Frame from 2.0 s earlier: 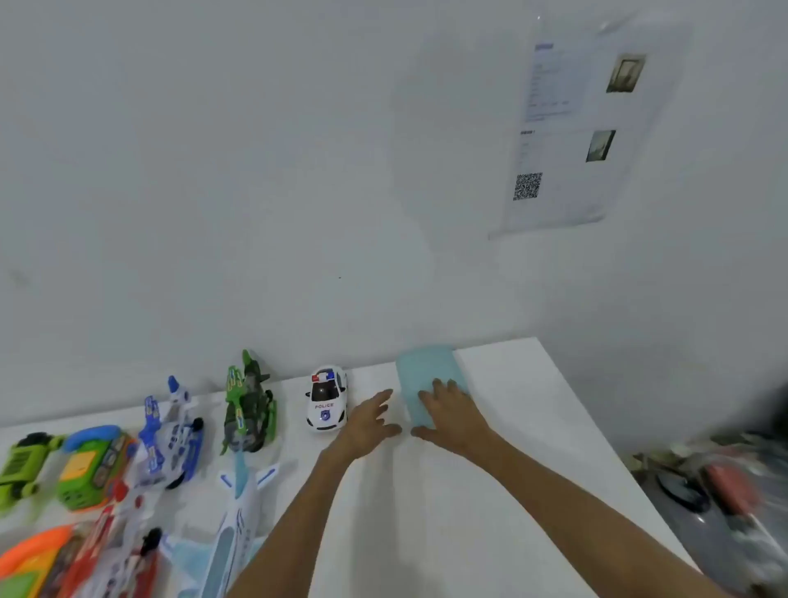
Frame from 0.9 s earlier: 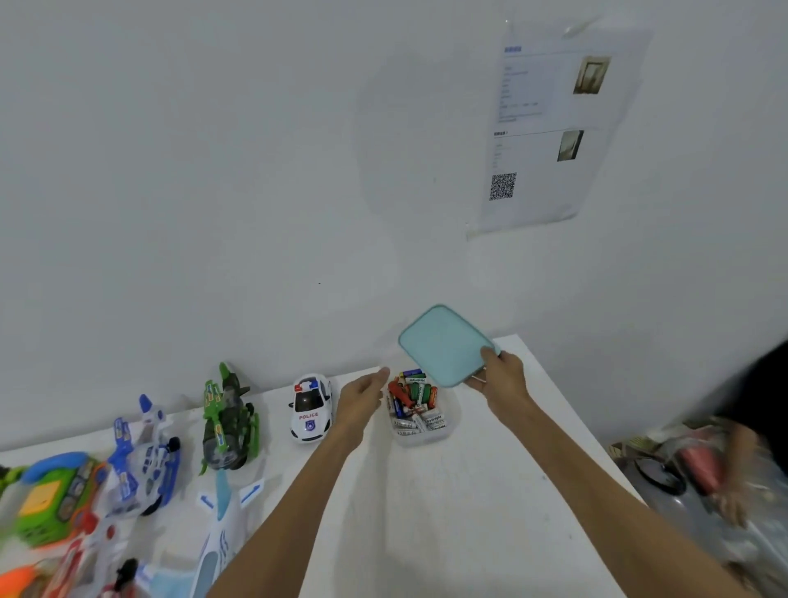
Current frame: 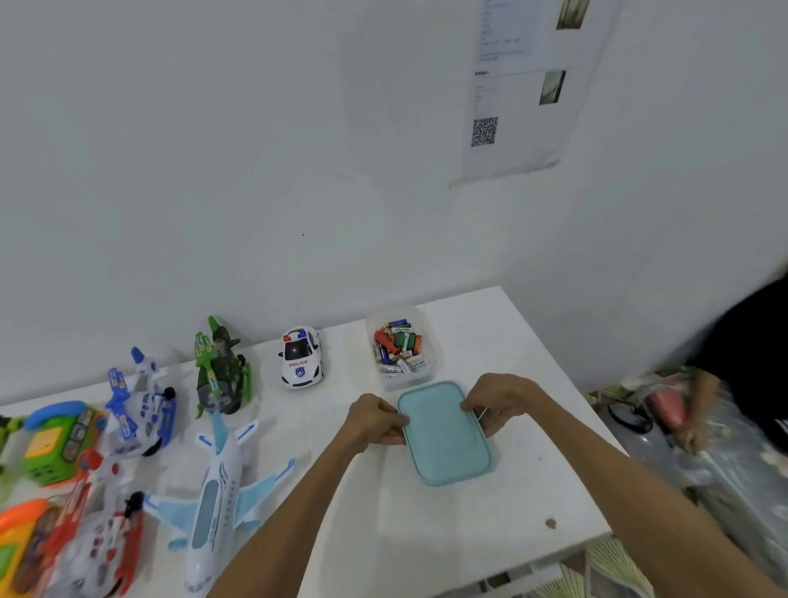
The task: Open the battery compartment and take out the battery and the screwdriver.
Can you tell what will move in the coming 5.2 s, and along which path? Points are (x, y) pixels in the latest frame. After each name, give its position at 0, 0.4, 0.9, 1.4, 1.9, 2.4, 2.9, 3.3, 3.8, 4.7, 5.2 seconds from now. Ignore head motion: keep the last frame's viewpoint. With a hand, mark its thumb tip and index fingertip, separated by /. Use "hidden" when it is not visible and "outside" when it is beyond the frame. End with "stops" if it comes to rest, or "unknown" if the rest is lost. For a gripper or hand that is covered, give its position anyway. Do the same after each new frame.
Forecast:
white toy police car: (299, 358) (299, 358) (303, 357) (309, 352) (317, 350) (310, 348) (320, 357) (322, 339) (327, 359) stops
red-handled screwdriver: (387, 342) (387, 342) (386, 336) (385, 331) (384, 326) (381, 297) (348, 323) (358, 339) (364, 324) (360, 321) (362, 312)
black battery cover: hidden hidden hidden hidden (321, 335) (309, 331) (337, 353) (328, 355) (330, 375) stops
left hand: (409, 424)/(400, 423) (373, 414)/(370, 407) (305, 346)/(287, 331) (321, 347)/(290, 331) (310, 342)/(328, 339) (299, 349)/(313, 341) (312, 333)/(319, 348) (315, 334)/(321, 332) (313, 352)/(323, 352) (316, 358)/(324, 353) (318, 361)/(326, 360)
right hand: (464, 410)/(472, 418) (460, 384)/(469, 385) (367, 352)/(361, 350) (367, 332)/(363, 325) (390, 333)/(398, 332) (370, 295)/(372, 289) (332, 345)/(338, 322) (335, 356)/(350, 334) (357, 321)/(357, 336) (352, 318)/(350, 335) (353, 314)/(351, 329)

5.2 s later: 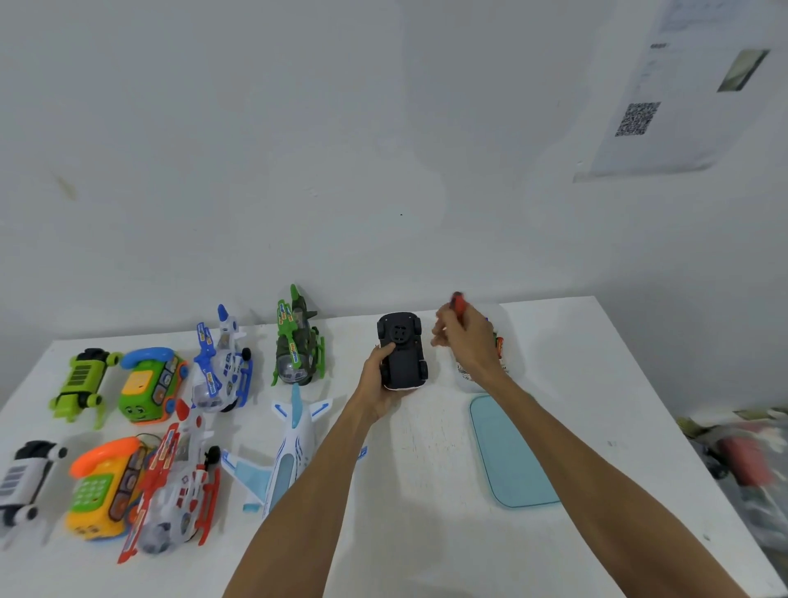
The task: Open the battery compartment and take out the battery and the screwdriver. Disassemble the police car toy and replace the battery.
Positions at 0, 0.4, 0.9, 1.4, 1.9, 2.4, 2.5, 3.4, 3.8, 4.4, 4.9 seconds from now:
white toy police car: (403, 350) (394, 351) (377, 352) (377, 352) (381, 353) (385, 355) (384, 355) (401, 348) (413, 367) (422, 374) (420, 373)
red-handled screwdriver: (457, 308) (441, 327) (430, 346) (432, 315) (418, 337) (411, 319) (414, 312) (415, 349) (518, 347) (537, 395) (473, 350)
black battery cover: (404, 369) (412, 335) (422, 367) (430, 370) stops
white AA battery: hidden (402, 368) (386, 369) (385, 369) (387, 371) (390, 375) (389, 375) (410, 374) (440, 390) (488, 417) (488, 417)
white AA battery: hidden (393, 369) (377, 370) (376, 370) (378, 372) (382, 375) (381, 375) (403, 371) (415, 389) (423, 397) (419, 397)
white AA battery: hidden (385, 369) (370, 372) (370, 372) (372, 373) (376, 377) (376, 377) (394, 369) (405, 386) (414, 393) (411, 393)
left hand: (397, 350)/(403, 348) (382, 339)/(400, 346) (365, 344)/(378, 348) (363, 345)/(374, 348) (368, 346)/(380, 345) (372, 345)/(383, 346) (371, 345)/(382, 346) (388, 340)/(402, 345) (399, 357)/(412, 360) (408, 361)/(418, 366) (408, 362)/(420, 363)
right hand: (446, 309)/(441, 324) (420, 331)/(429, 344) (442, 358)/(441, 353) (412, 306)/(433, 337) (397, 334)/(407, 346) (398, 317)/(409, 340) (403, 313)/(409, 336) (401, 349)/(412, 350) (493, 352)/(505, 365) (524, 395)/(518, 410) (465, 343)/(459, 359)

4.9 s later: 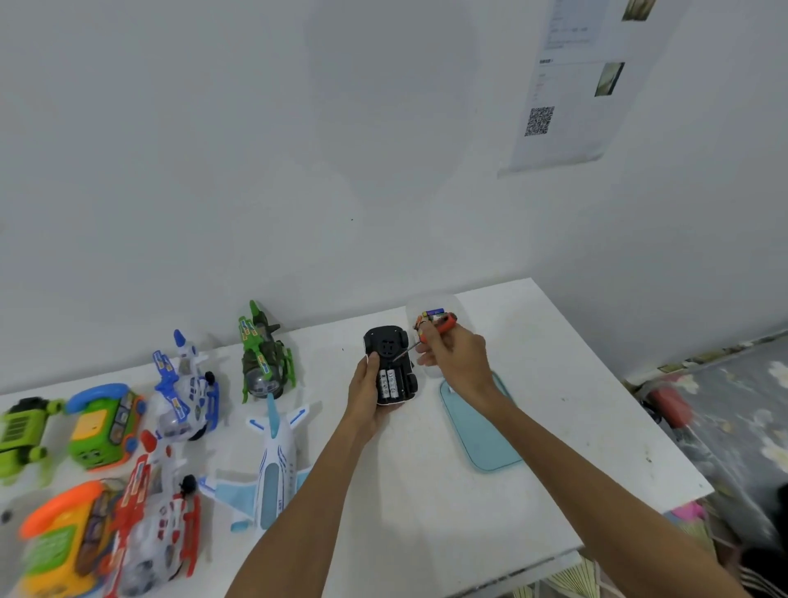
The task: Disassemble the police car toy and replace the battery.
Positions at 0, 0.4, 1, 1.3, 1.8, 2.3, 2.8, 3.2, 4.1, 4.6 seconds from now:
red-handled screwdriver: (436, 330) (427, 357) (414, 395) (429, 375) (393, 370) (456, 371) (459, 381) (446, 367) (414, 333) (400, 350)
white AA battery: (393, 383) (388, 381) (388, 377) (387, 377) (388, 381) (412, 385) (437, 390) (458, 393) hidden hidden
right hand: (428, 325)/(425, 341) (416, 367)/(423, 372) (402, 396)/(406, 394) (415, 373)/(420, 377) (386, 376)/(403, 370) (450, 376)/(459, 373) (455, 376)/(464, 379) (421, 322)/(430, 345) (401, 325)/(407, 345) (389, 351)/(393, 355)

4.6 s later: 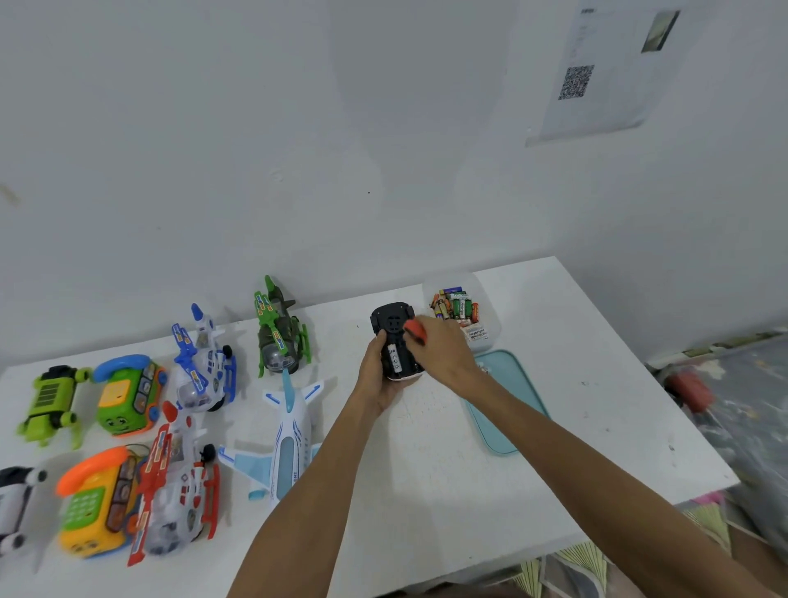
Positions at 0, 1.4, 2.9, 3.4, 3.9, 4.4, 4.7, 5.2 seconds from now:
red-handled screwdriver: (416, 329) (485, 371) (506, 372) (464, 377) stops
white AA battery: (394, 358) (466, 342) (467, 367) (471, 370) (476, 372) stops
white AA battery: hidden hidden hidden hidden hidden hidden (416, 323) (411, 351)
right hand: (405, 330)/(410, 334) (466, 367)/(474, 365) (478, 379)/(484, 374) (443, 382)/(451, 378) (458, 323)/(461, 327) (457, 329)/(464, 318) (416, 320)/(418, 310) (410, 343)/(409, 334)

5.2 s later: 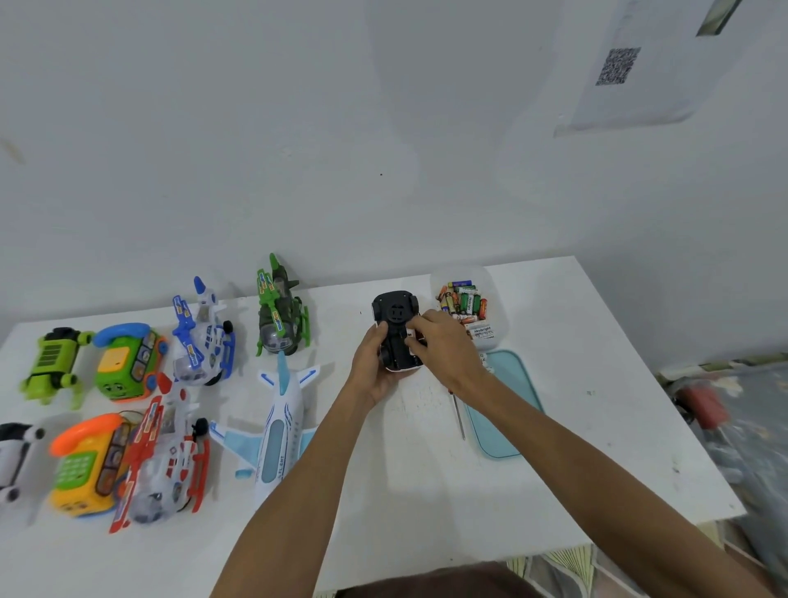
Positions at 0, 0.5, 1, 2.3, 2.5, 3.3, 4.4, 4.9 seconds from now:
white AA battery: hidden hidden hidden hidden hidden hidden (448, 302) (413, 322)
right hand: (411, 336)/(411, 326) (450, 321)/(444, 319) (456, 324)/(455, 322) (405, 347)/(401, 327) (399, 359)/(403, 355) (403, 330)/(407, 331) (454, 309)/(452, 307) (419, 314)/(434, 304)

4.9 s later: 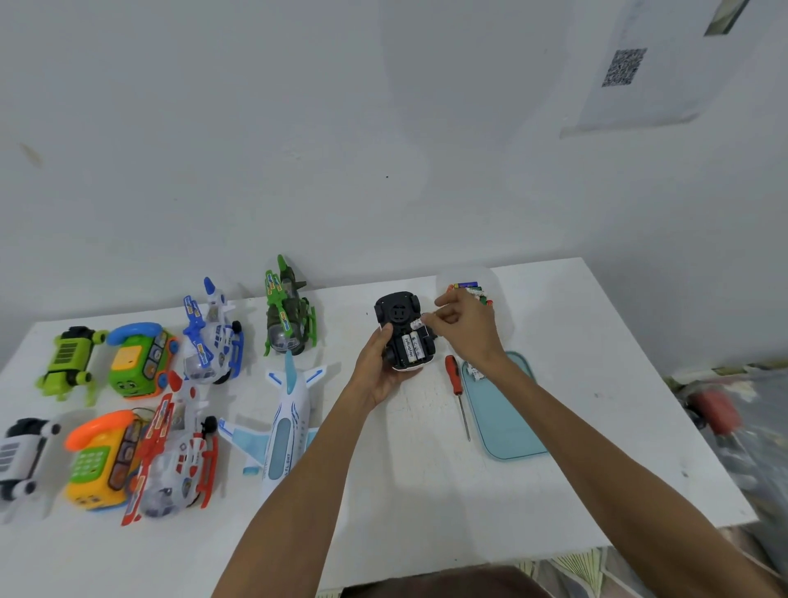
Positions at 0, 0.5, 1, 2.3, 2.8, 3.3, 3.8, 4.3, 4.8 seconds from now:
white toy police car: (404, 330) (407, 331) (403, 331) (387, 333) stops
black battery cover: hidden hidden hidden (419, 304) (402, 327) (393, 349) stops
white AA battery: (417, 345) (416, 347) (415, 348) (398, 346) (402, 353) hidden hidden hidden hidden
white AA battery: (409, 348) (406, 357) (406, 349) (390, 348) (393, 354) hidden hidden hidden hidden
white AA battery: (419, 323) (399, 346) (397, 350) (381, 350) (384, 354) hidden hidden hidden hidden
left hand: (392, 328)/(402, 326) (400, 329)/(409, 327) (391, 326)/(402, 327) (367, 330)/(385, 330) stops
right hand: (424, 315)/(439, 305) (402, 339)/(403, 333) (431, 332)/(420, 325) (428, 295)/(424, 290) (412, 316)/(411, 309) (401, 334)/(397, 327) (402, 332)/(398, 325) (400, 333)/(395, 327) (398, 338)/(396, 330)

